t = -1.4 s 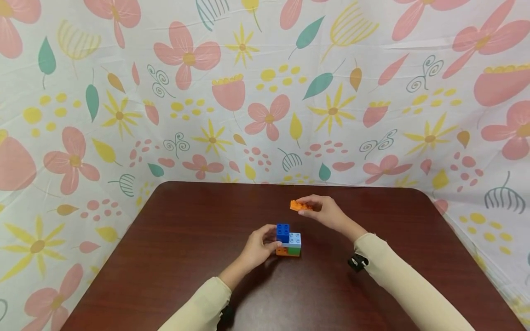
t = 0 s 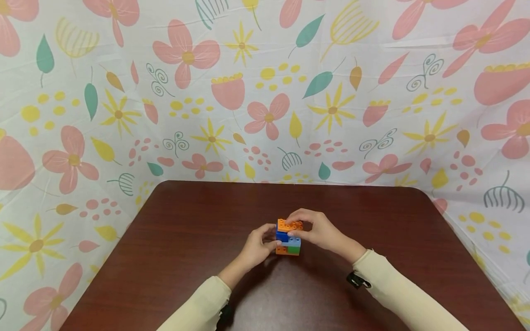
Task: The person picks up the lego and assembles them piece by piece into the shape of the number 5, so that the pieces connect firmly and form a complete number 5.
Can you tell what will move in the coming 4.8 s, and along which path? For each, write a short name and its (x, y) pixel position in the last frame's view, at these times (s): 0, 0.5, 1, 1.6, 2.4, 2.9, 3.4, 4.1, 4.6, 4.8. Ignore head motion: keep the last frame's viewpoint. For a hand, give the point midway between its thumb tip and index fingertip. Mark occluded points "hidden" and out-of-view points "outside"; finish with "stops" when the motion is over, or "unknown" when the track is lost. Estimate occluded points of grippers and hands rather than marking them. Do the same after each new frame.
left hand: (290, 235) (289, 235) (290, 234) (290, 233) (290, 234) (289, 235) (286, 227) (285, 224) (287, 227) (287, 227)
right hand: (295, 230) (293, 232) (293, 232) (293, 233) (294, 234) (294, 228) (312, 212) (309, 227) (305, 238) (305, 238)

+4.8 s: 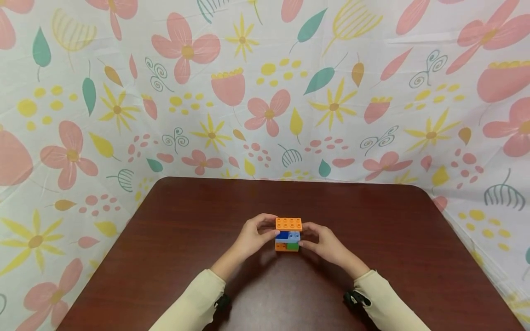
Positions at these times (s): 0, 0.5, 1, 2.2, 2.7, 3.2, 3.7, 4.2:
flat orange lego plate: (288, 223) (287, 216) (284, 203) (282, 190) (282, 191) (282, 196) stops
blue, green and orange lego stack: (287, 241) (286, 235) (285, 225) (281, 211) (282, 211) (283, 213) stops
left hand: (287, 225) (286, 217) (283, 204) (281, 191) (281, 193) (281, 199) stops
right hand: (305, 236) (304, 230) (303, 221) (300, 208) (300, 209) (302, 211) stops

